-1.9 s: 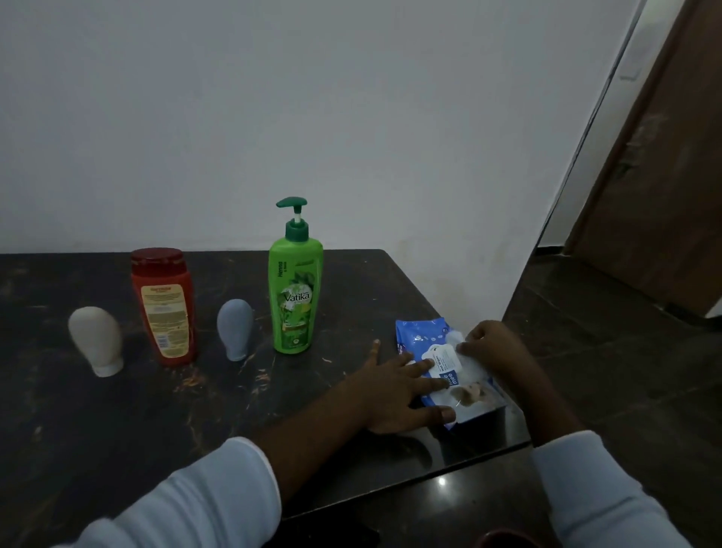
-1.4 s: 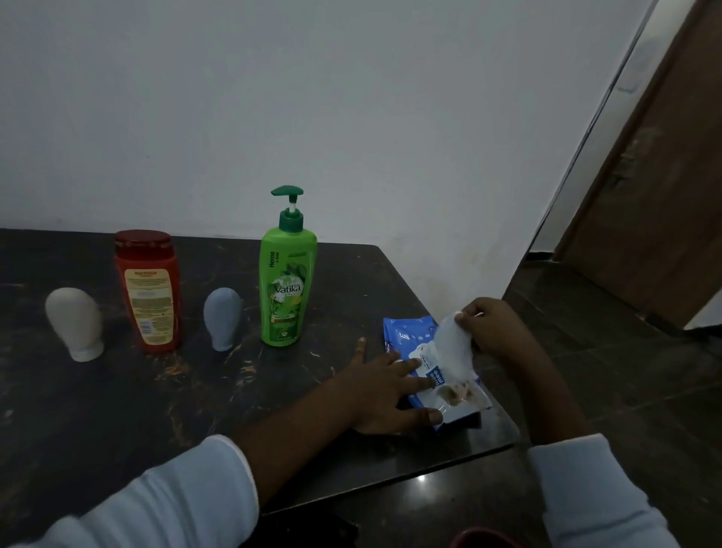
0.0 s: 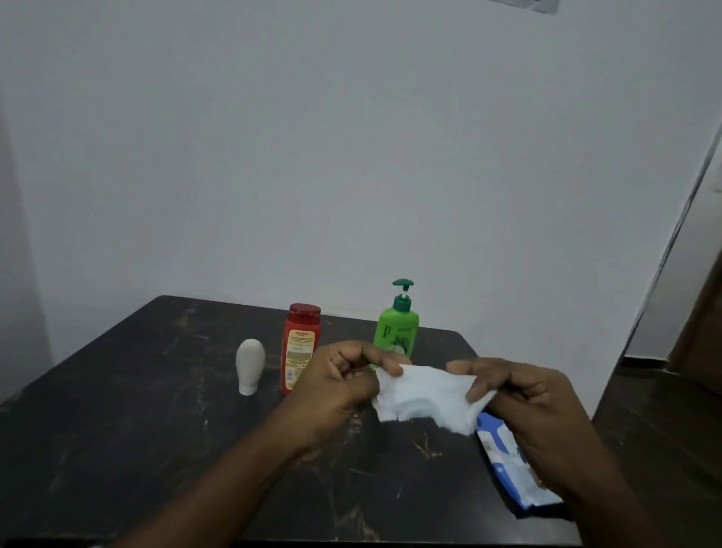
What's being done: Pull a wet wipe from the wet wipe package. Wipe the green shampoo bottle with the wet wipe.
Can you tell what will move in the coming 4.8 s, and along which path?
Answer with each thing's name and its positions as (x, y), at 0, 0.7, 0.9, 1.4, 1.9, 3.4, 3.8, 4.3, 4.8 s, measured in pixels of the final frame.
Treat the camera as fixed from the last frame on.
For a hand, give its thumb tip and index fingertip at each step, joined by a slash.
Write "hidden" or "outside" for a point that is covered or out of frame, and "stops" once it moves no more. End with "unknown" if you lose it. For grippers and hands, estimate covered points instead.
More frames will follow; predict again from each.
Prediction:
white wet wipe: (429, 398) (425, 437) (468, 441) (474, 413) (450, 405) (428, 345) (401, 338) (357, 359) (383, 334)
green pump shampoo bottle: (396, 336) (396, 336) (396, 336) (391, 356) (379, 386) (368, 386) (370, 389) stops
left hand: (381, 378)/(398, 372) (399, 358)/(382, 317) (406, 343)/(374, 298) (405, 355)/(392, 336) (395, 378)/(402, 370) (340, 322)/(403, 360) (362, 329)/(404, 362) (361, 327)/(398, 355) (368, 332)/(402, 354)
right hand: (474, 388)/(468, 398) (428, 430)/(426, 430) (471, 433)/(475, 426) (481, 406)/(476, 398) (458, 407)/(457, 394) (443, 329)/(437, 323) (416, 341)/(410, 325) (371, 387)/(351, 369) (390, 368)/(377, 340)

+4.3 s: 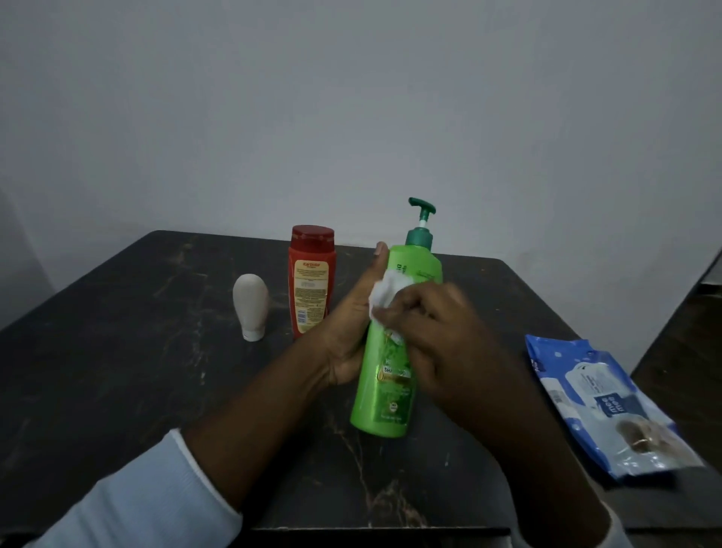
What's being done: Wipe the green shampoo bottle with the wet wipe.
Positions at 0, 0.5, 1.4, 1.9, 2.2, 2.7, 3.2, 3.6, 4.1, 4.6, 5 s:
white wet wipe: (388, 296) (424, 260) (383, 310) (428, 253) (369, 346) (362, 346) (432, 256) (451, 260) (438, 253) (416, 271) (444, 256)
left hand: (390, 251)/(443, 289) (400, 258)/(448, 287) (394, 253)/(444, 292) (396, 249)/(449, 284) (393, 251)/(449, 291) (380, 237)/(436, 281) (399, 252)/(450, 281) stops
right hand: (409, 333)/(380, 309) (436, 307)/(415, 268) (414, 336)/(376, 318) (442, 301)/(420, 260) (400, 364)/(367, 358) (385, 362)/(344, 349) (451, 294)/(428, 255) (465, 294)/(447, 253) (463, 295)/(442, 255) (424, 310)/(411, 273) (459, 290)/(443, 254)

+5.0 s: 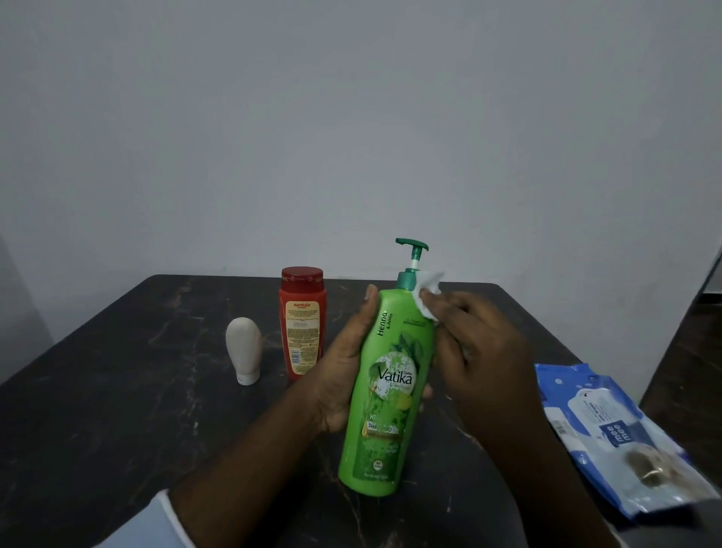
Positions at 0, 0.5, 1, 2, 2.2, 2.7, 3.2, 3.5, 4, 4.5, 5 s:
white wet wipe: (428, 293) (393, 337) (407, 305) (378, 364) (384, 339) (381, 380) (376, 353) (378, 419) (378, 372) (394, 322) (368, 396)
green pump shampoo bottle: (388, 382) (376, 369) (378, 370) (367, 341) (370, 341) (368, 336) (365, 335) (367, 338) (364, 337) (373, 344) (377, 347)
left hand: (380, 292)/(440, 332) (361, 277)/(421, 311) (379, 301)/(415, 312) (361, 285)/(392, 302) (361, 284)/(395, 299) (358, 282)/(391, 296) (354, 279)/(388, 295) (355, 282)/(388, 297) (352, 283)/(384, 299) (360, 287)/(398, 300) (370, 288)/(413, 305)
right hand: (445, 326)/(426, 290) (420, 356)/(395, 341) (435, 335)/(413, 310) (420, 377)/(379, 374) (428, 356)/(391, 344) (421, 385)/(381, 383) (409, 380)/(378, 361) (403, 428)/(372, 421) (404, 394)/(376, 382) (417, 357)/(396, 329) (397, 415)/(369, 404)

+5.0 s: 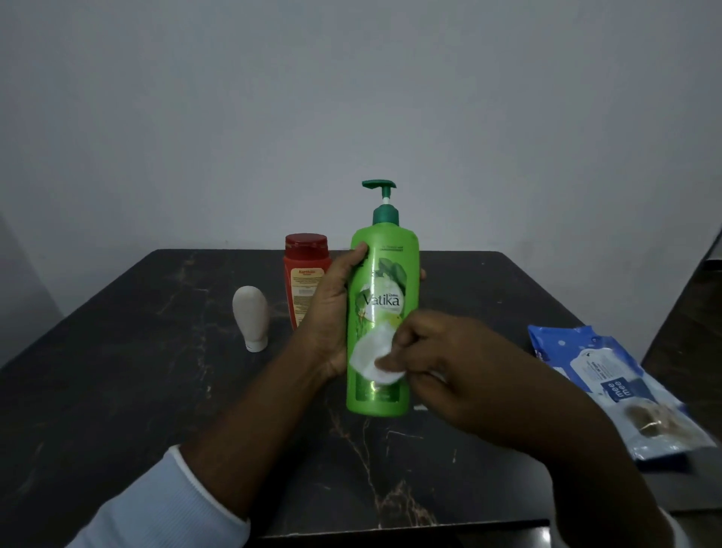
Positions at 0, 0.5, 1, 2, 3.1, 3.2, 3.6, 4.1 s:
white wet wipe: (376, 354) (452, 265) (452, 263) (375, 330) (367, 351) (371, 342) (376, 323) (384, 302)
green pump shampoo bottle: (382, 310) (401, 332) (398, 331) (386, 323) stops
left hand: (375, 251)/(418, 267) (408, 274)/(433, 287) (411, 275)/(421, 286) (369, 242)/(429, 277) (366, 244)/(422, 278) (365, 245)/(423, 278) (360, 245)/(421, 276) (361, 260)/(408, 276)
right hand: (404, 371)/(376, 361) (467, 277)/(453, 246) (473, 274)/(453, 255) (396, 348)/(372, 343) (383, 368)/(359, 360) (386, 361)/(363, 352) (387, 348)/(367, 333) (393, 322)/(383, 306)

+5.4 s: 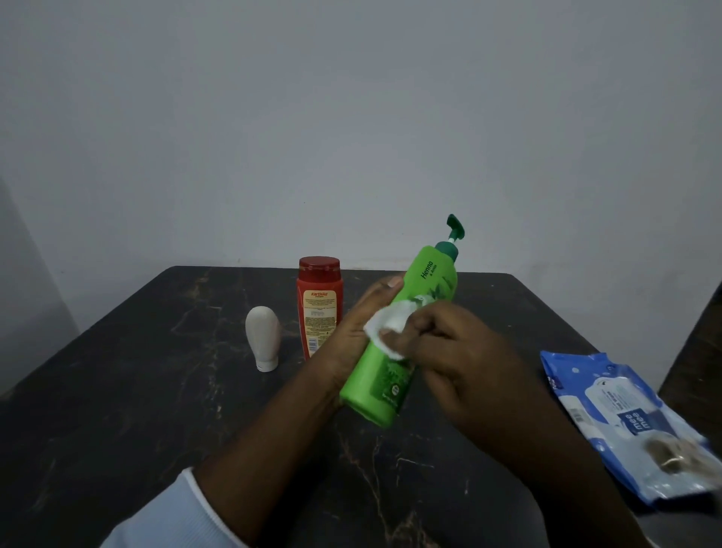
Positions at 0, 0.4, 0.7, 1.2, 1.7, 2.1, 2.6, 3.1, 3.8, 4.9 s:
white wet wipe: (389, 327) (410, 310) (355, 386) (373, 352) (408, 321) (403, 323) (369, 313) (377, 335) (395, 315) (495, 295)
green pump shampoo bottle: (403, 331) (405, 333) (400, 325) (390, 308) (378, 272) (365, 272) (368, 272) (373, 274) (393, 277) (416, 307)
right hand: (417, 348)/(383, 334) (437, 338)/(407, 315) (391, 409)/(350, 403) (375, 416)/(349, 347) (387, 371)/(399, 310) (387, 361)/(391, 342) (383, 356)/(370, 316) (404, 357)/(382, 332) (385, 360)/(388, 308) (512, 277)/(519, 254)

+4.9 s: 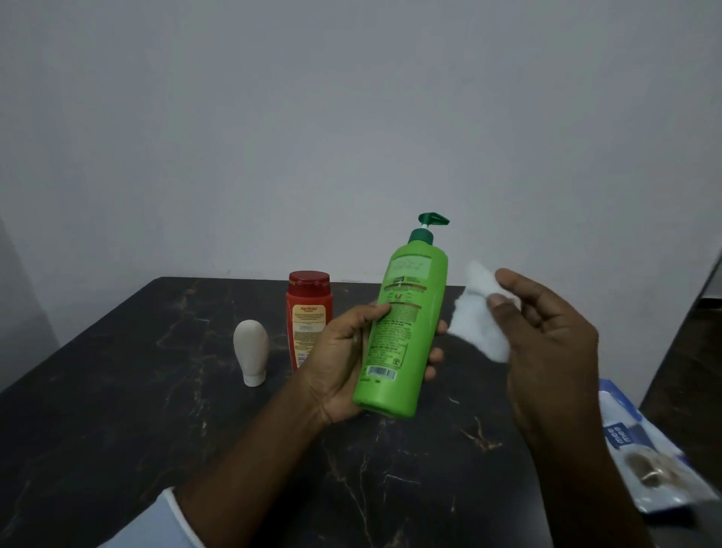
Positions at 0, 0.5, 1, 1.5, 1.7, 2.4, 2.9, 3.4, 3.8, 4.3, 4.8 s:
white wet wipe: (481, 313) (408, 359) (402, 350) (480, 290) (443, 319) (484, 299) (454, 303) (407, 351) (407, 347) (387, 367) (426, 327)
green pump shampoo bottle: (404, 323) (405, 327) (406, 330) (425, 347) (421, 347) (432, 366) (430, 365) (430, 363) (426, 359) (421, 355) (420, 356)
left hand: (395, 313)/(435, 318) (399, 314)/(430, 313) (401, 318)/(432, 319) (421, 325)/(451, 328) (415, 325)/(443, 328) (437, 350)/(453, 324) (401, 315)/(456, 331) (385, 312)/(444, 346) (382, 305)/(442, 335) (368, 298)/(431, 318) (386, 300)/(444, 327)
right hand: (498, 296)/(504, 273) (436, 370)/(415, 361) (430, 367)/(409, 350) (497, 309)/(483, 287) (463, 325)/(445, 311) (504, 309)/(485, 285) (479, 320)/(458, 299) (427, 358)/(406, 351) (426, 361)/(403, 353) (408, 380)/(383, 375) (443, 342)/(425, 328)

